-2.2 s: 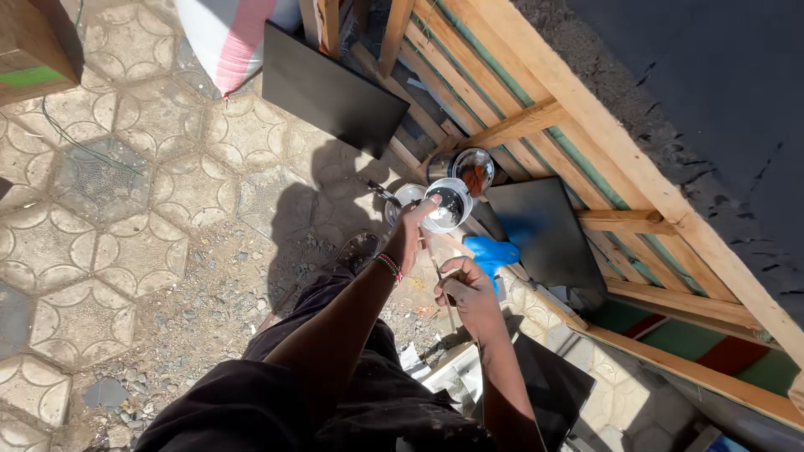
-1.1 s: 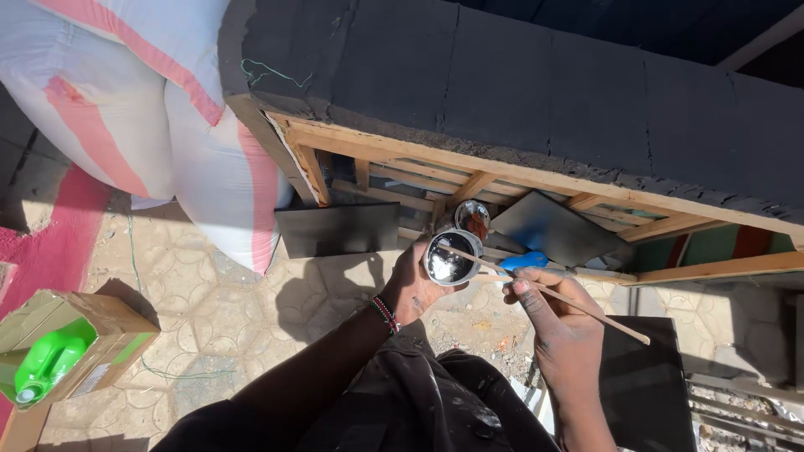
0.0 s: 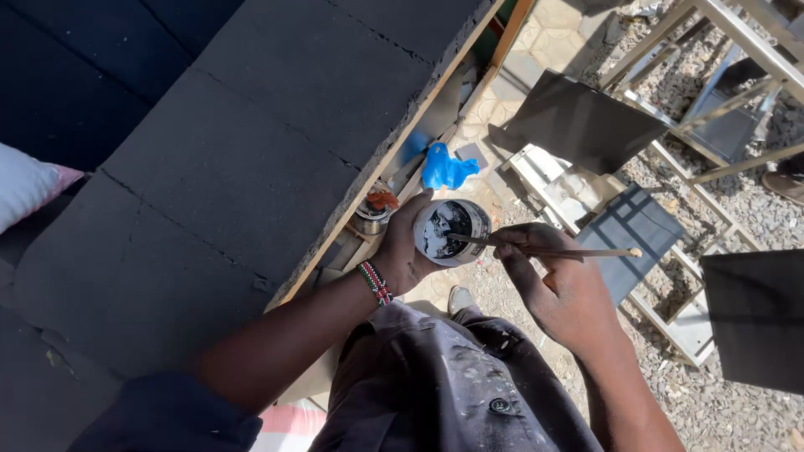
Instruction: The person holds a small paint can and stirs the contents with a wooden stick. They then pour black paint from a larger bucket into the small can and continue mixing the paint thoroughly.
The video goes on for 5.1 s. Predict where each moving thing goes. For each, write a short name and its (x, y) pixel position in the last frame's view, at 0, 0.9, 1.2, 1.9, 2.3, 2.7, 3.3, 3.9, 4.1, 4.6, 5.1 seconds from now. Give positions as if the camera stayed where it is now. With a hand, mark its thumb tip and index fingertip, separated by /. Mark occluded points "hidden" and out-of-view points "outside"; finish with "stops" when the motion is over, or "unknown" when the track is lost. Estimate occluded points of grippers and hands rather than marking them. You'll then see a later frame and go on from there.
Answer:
small white plastic paint cup: (451, 232) (469, 266) (474, 279) (479, 331) stops
thin wooden stirring stick: (543, 250) (511, 278) (508, 294) (479, 386) (496, 397) (507, 408) (491, 395) (497, 402) (480, 389) (483, 404) (498, 408)
left hand: (433, 187)/(459, 211) (469, 226)/(481, 240) (481, 240)/(490, 263) (489, 304)/(494, 330) (492, 303)/(498, 333) (494, 303)/(499, 327) stops
right hand: (501, 245)/(501, 244) (480, 251)/(476, 264) (484, 261)/(480, 265) (462, 345)/(453, 354) (484, 359)/(475, 370) (489, 375)/(482, 383) (483, 375)/(478, 372) (491, 372)/(487, 363) (464, 363)/(458, 353) (468, 379)/(460, 372) (483, 376)/(479, 368)

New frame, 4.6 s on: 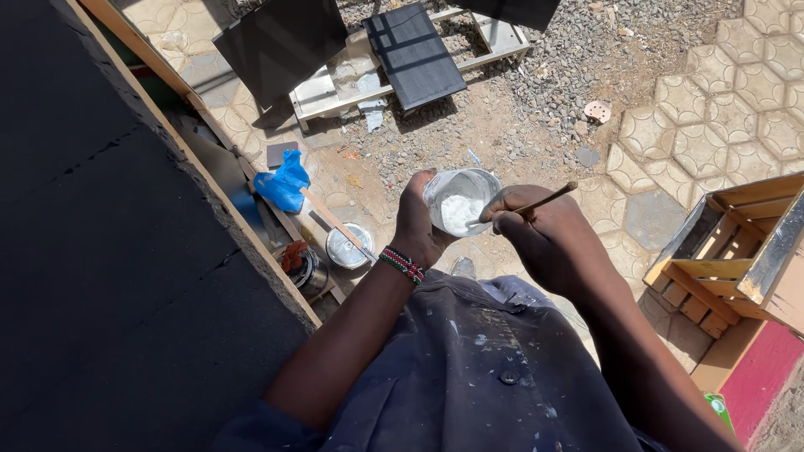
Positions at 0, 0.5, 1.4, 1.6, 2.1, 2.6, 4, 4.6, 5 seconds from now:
right hand: (497, 215)/(488, 222) (498, 200)/(489, 204) (504, 202)/(497, 207) (484, 207)/(475, 213) (491, 223)/(487, 234) (495, 205)/(487, 210) (481, 218)/(475, 224) (481, 215)/(472, 217) (502, 199)/(488, 202)

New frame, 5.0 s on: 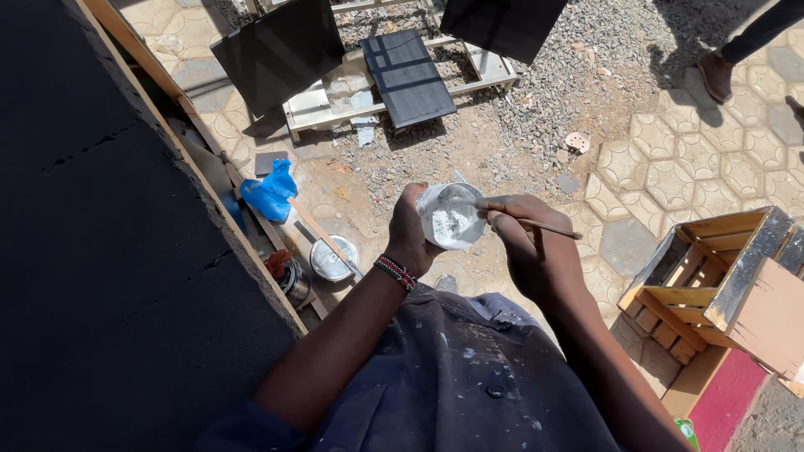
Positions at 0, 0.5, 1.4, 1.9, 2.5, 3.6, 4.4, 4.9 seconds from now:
small white plastic paint cup: (452, 216) (449, 210) (450, 213) (450, 216) (448, 211) (440, 212) (435, 205) (445, 215)
thin wooden stirring stick: (518, 218) (523, 239) (504, 249) (495, 236) (501, 245) (502, 252) (503, 276) (508, 259)
left hand: (428, 184)/(443, 198) (418, 182)/(437, 193) (426, 185)/(445, 196) (427, 184)/(446, 195) (418, 179)/(436, 186) (412, 176)/(423, 180) (399, 177)/(416, 176) (423, 181)/(439, 185)
right hand: (494, 212)/(480, 215) (496, 221)/(488, 236) (469, 238)/(480, 242) (467, 222)/(482, 236) (483, 222)/(488, 232) (483, 241)/(485, 259) (482, 267)/(471, 263) (477, 246)/(474, 246)

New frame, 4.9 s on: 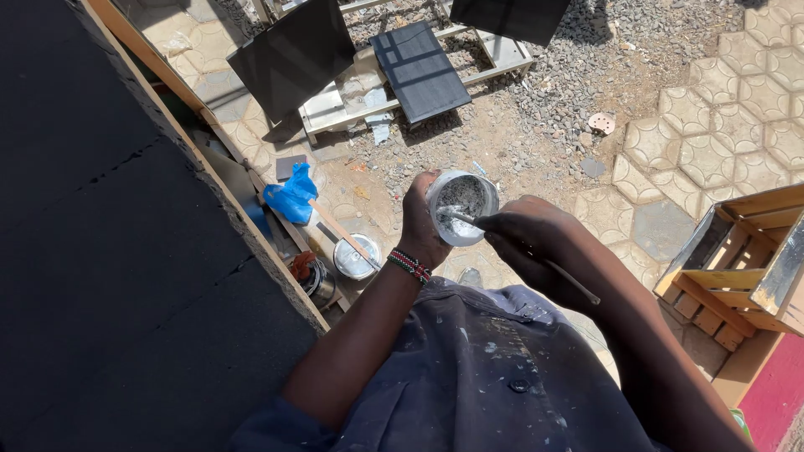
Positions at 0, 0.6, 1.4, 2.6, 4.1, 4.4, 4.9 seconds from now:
thin wooden stirring stick: (525, 249) (549, 238) (523, 260) (527, 228) (517, 245) (547, 230) (526, 231)
left hand: (437, 174)/(454, 178) (427, 167)/(432, 175) (422, 171)/(440, 171) (416, 163)/(429, 162) (441, 173)/(453, 183) (432, 172)/(444, 174) (430, 172)/(436, 177)
right hand: (492, 237)/(490, 237) (510, 224)/(494, 208) (487, 249)/(488, 255) (493, 220)/(471, 211) (496, 243)/(515, 255) (512, 221)/(498, 213) (515, 217)/(478, 200)

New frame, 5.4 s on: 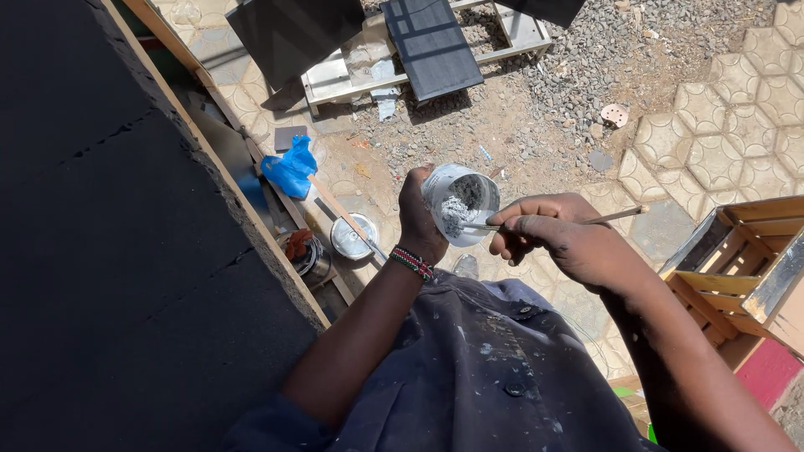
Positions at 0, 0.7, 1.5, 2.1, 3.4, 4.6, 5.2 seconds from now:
small white plastic paint cup: (460, 203) (449, 201) (374, 141) (394, 113) (387, 255) (349, 302) (342, 291)
thin wooden stirring stick: (553, 223) (537, 200) (432, 41) (435, 13) (368, 238) (330, 307) (332, 292)
round metal lid with orange rag: (300, 249) (300, 249) (300, 249) (300, 249) (300, 249) (296, 257) (353, 241)
left hand: (429, 169)/(441, 171) (414, 174)/(416, 179) (332, 140)/(341, 138) (363, 144)/(357, 143) (389, 272)/(386, 267) (357, 314)/(349, 312) (344, 303)/(339, 301)
right hand: (506, 224)/(491, 236) (495, 189)/(480, 182) (400, 67)/(424, 75) (437, 36)/(428, 31) (359, 230)/(357, 232) (290, 232)/(292, 228) (333, 231)/(330, 232)

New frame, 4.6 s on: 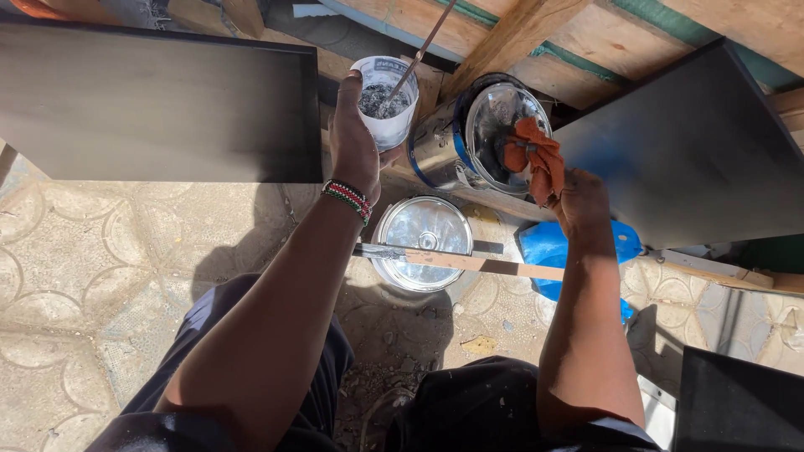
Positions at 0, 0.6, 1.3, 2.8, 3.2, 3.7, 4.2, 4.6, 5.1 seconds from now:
small white plastic paint cup: (383, 103) (412, 122) (405, 138) (344, 113) (351, 113) (440, 132) (455, 154) (461, 166) (463, 170)
thin wooden stirring stick: (418, 56) (432, 103) (425, 116) (376, 23) (362, 18) (443, 53) (439, 75) (467, 83) (476, 87)
large can of black paint: (475, 136) (475, 136) (491, 129) (476, 134) (497, 133) (596, 132) (601, 130) (595, 127) (601, 132)
round metal lid with orange rag: (510, 138) (445, 240) (430, 241) stops
left hand: (351, 75)/(362, 93) (395, 86)/(396, 107) (392, 98)/(388, 120) (324, 89)/(329, 127) (334, 95)/(343, 122) (429, 150)/(421, 123) (436, 172)/(444, 160) (441, 178)/(441, 172) (444, 179)/(445, 175)
right hand: (550, 171)/(554, 179) (486, 228)/(486, 223) (482, 191)/(489, 185) (489, 195)/(487, 180) (521, 207)/(536, 174) (594, 228)/(644, 217) (615, 225)/(686, 200) (615, 218)/(680, 191) (622, 219)/(701, 195)

